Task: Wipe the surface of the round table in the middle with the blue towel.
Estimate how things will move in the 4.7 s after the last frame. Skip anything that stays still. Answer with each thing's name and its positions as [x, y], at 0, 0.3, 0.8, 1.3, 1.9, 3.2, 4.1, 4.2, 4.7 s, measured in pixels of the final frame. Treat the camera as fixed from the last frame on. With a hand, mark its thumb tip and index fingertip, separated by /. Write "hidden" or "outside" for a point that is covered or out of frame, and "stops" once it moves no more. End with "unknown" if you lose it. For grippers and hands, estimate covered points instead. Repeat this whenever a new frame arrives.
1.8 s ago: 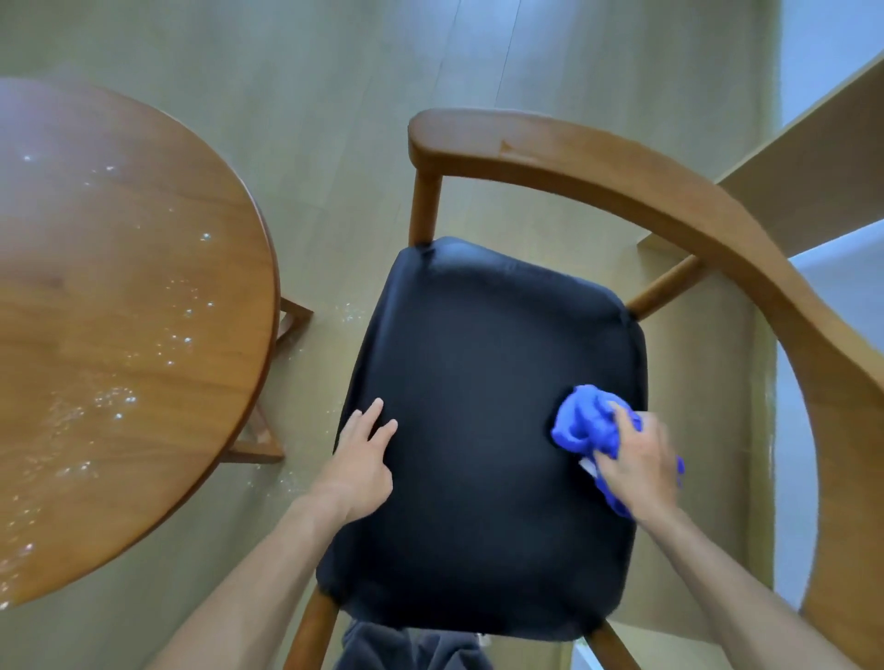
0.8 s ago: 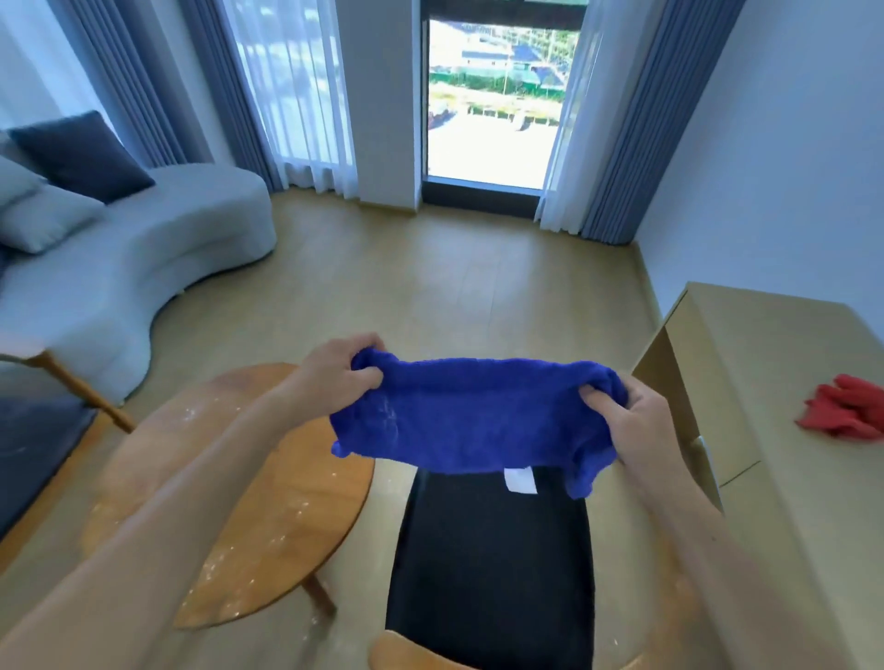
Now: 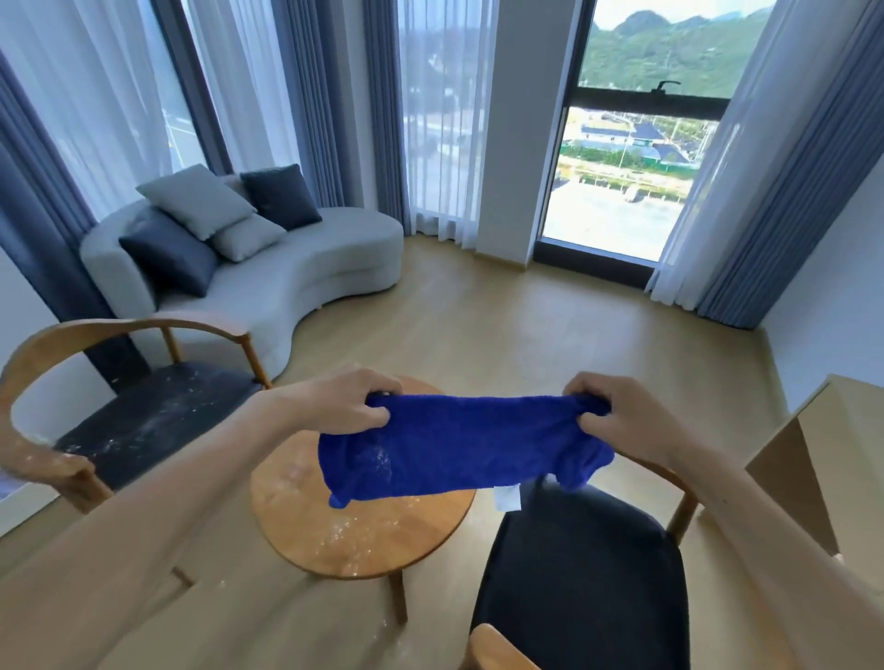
blue towel: [467, 442] [360, 445] [259, 429] [313, 389] [335, 350] [356, 453] [380, 444] [404, 461] [367, 397]
left hand: [382, 407]/[395, 420] [274, 386]/[295, 397] [232, 383]/[246, 399] [274, 413]/[278, 395] [315, 351]/[298, 337] [332, 423]/[341, 424] [349, 447]/[355, 435] [351, 449]/[354, 436] [344, 455]/[355, 436]
right hand: [592, 419]/[563, 414] [456, 424]/[431, 428] [318, 391]/[298, 393] [331, 360]/[323, 358] [374, 339]/[365, 337] [367, 440]/[387, 428] [363, 454]/[371, 430] [390, 469]/[404, 445] [358, 406]/[360, 388]

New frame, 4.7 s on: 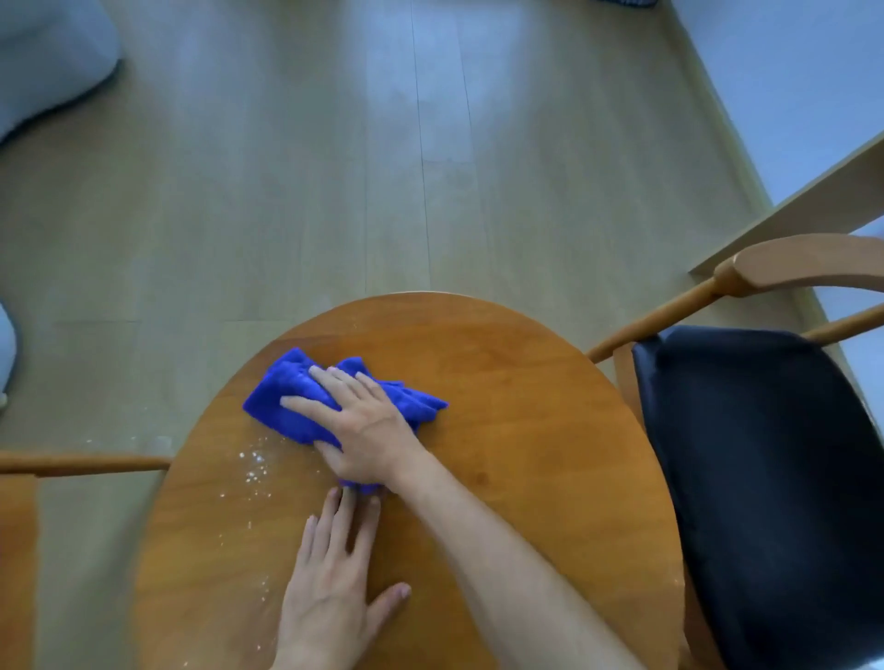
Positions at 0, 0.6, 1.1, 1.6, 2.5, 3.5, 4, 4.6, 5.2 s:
blue towel: [331, 405] [337, 406] [468, 376] [337, 425] [389, 476] [269, 619] [385, 594] outside outside
left hand: [402, 594]/[369, 508] [346, 472]/[333, 457] [488, 408]/[478, 372] [356, 445]/[352, 422] [382, 502]/[392, 495] [299, 647]/[301, 623] [235, 648]/[263, 579] [158, 631]/[196, 570] [186, 609]/[199, 565]
right hand: [327, 441]/[299, 395] [383, 409]/[380, 369] [507, 438]/[508, 406] [497, 439]/[506, 407] [503, 438]/[508, 408] [471, 468]/[473, 429] [355, 607]/[406, 533] outside outside

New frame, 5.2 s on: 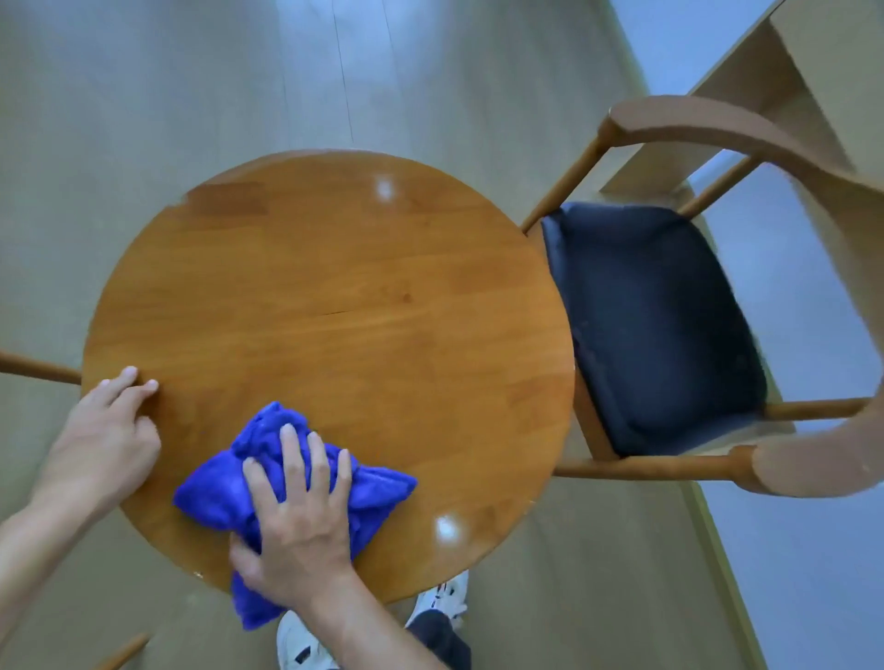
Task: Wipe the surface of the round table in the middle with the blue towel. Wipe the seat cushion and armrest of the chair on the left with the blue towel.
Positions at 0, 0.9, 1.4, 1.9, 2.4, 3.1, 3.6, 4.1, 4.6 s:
blue towel: [283, 490] [556, 319] [437, 250] [203, 271] [359, 418] [348, 409] [275, 579] hidden hidden
left hand: [139, 413]/[148, 387] [374, 386]/[309, 308] [373, 385]/[310, 305] [360, 387]/[303, 313] [280, 356]/[263, 319] [209, 435]/[205, 397] [82, 593]/[101, 546] unknown
right hand: [236, 538]/[256, 461] [540, 296]/[571, 289] [415, 268]/[408, 230] [185, 303]/[153, 263] [297, 433]/[336, 383] [296, 424]/[327, 374] [253, 579]/[246, 512] unknown

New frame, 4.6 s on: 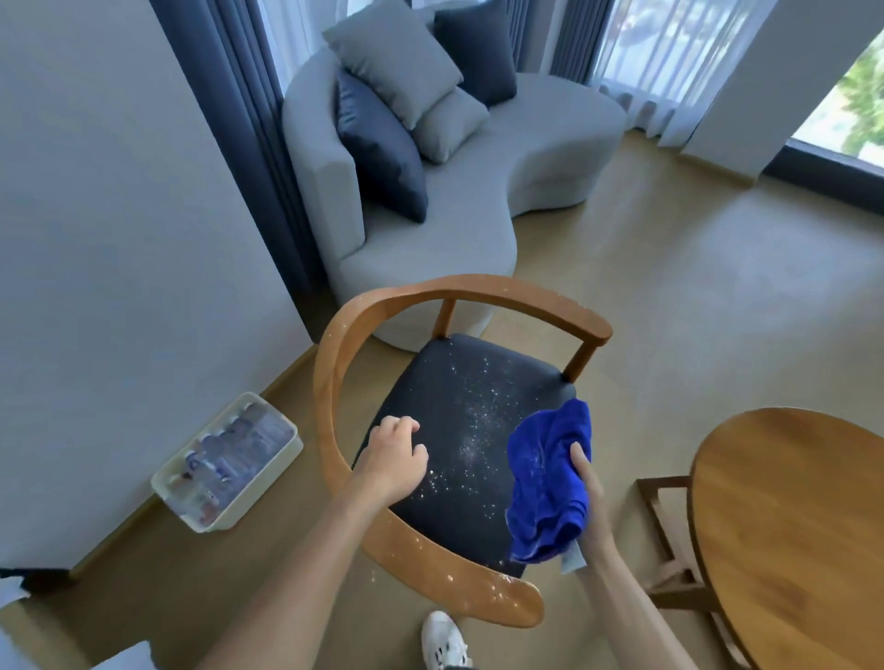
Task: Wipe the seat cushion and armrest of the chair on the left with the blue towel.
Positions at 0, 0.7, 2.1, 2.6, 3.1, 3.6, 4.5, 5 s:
blue towel: [548, 481] [484, 398] [541, 383] [482, 382] [437, 434] [427, 390] [530, 390] [560, 423]
left hand: [422, 438]/[419, 418] [416, 368]/[419, 358] [435, 392]/[438, 365] [432, 398]/[426, 372] [423, 373]/[428, 363] [389, 346]/[389, 343] [428, 402]/[433, 376] [428, 422]/[432, 378]
right hand: [562, 444]/[531, 446] [476, 383]/[488, 390] [534, 376]/[544, 367] [476, 394]/[472, 375] [428, 451]/[418, 425] [400, 402]/[395, 385] [517, 385]/[528, 373] [559, 419]/[566, 404]

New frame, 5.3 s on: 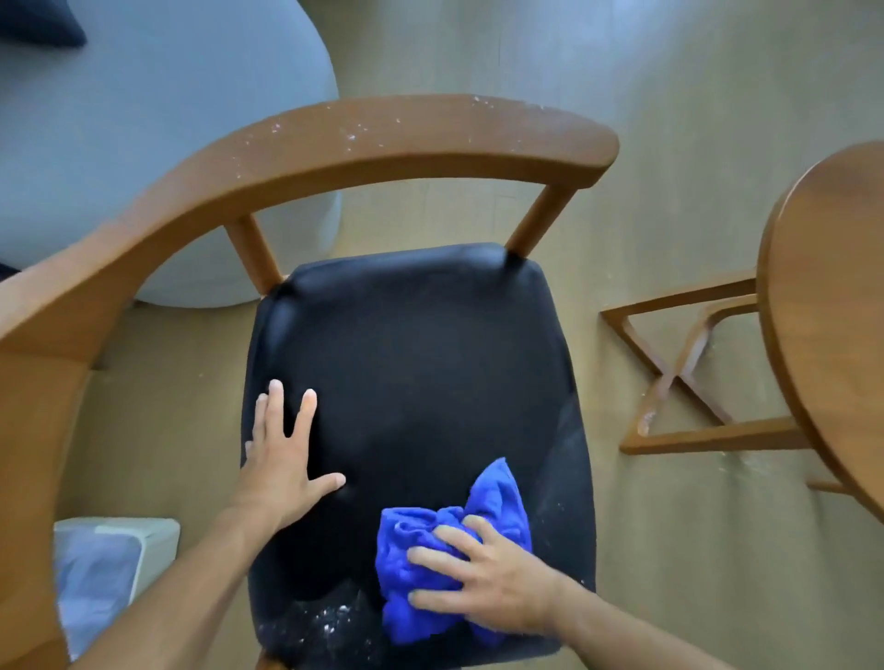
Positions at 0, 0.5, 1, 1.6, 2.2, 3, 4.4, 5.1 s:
blue towel: [449, 553] [520, 455] [350, 609] [527, 518] [560, 387] [353, 361] outside outside
left hand: [343, 470]/[304, 388] [300, 477]/[304, 407] [355, 489]/[304, 422] [354, 491]/[310, 432] [357, 488]/[311, 432] [352, 487]/[312, 426] [19, 663]/outside outside
right hand: [455, 570]/[423, 582] [507, 448]/[530, 414] outside [510, 554]/[484, 536] [558, 380]/[558, 348] [363, 378]/[336, 355] outside outside

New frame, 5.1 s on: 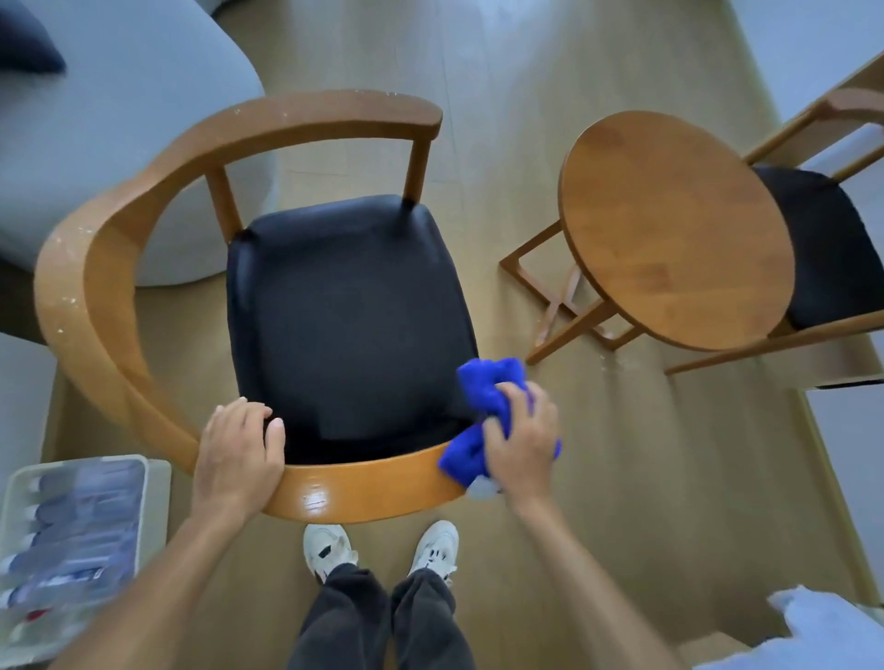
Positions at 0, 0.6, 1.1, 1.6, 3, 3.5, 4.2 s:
blue towel: [495, 414] [453, 451] [499, 436] [357, 464] [76, 311] [85, 261] [189, 136]
left hand: [271, 419]/[268, 427] [270, 419]/[265, 422] [288, 428]/[280, 427] [349, 464]/[330, 447] [109, 343]/[110, 294] [115, 272]/[117, 233] [92, 146]/[81, 109]
right hand: [490, 417]/[496, 390] [414, 458]/[421, 429] [482, 438]/[495, 409] [378, 460]/[360, 418] [199, 423]/[210, 454] [192, 429]/[194, 440] [100, 134]/[136, 124]

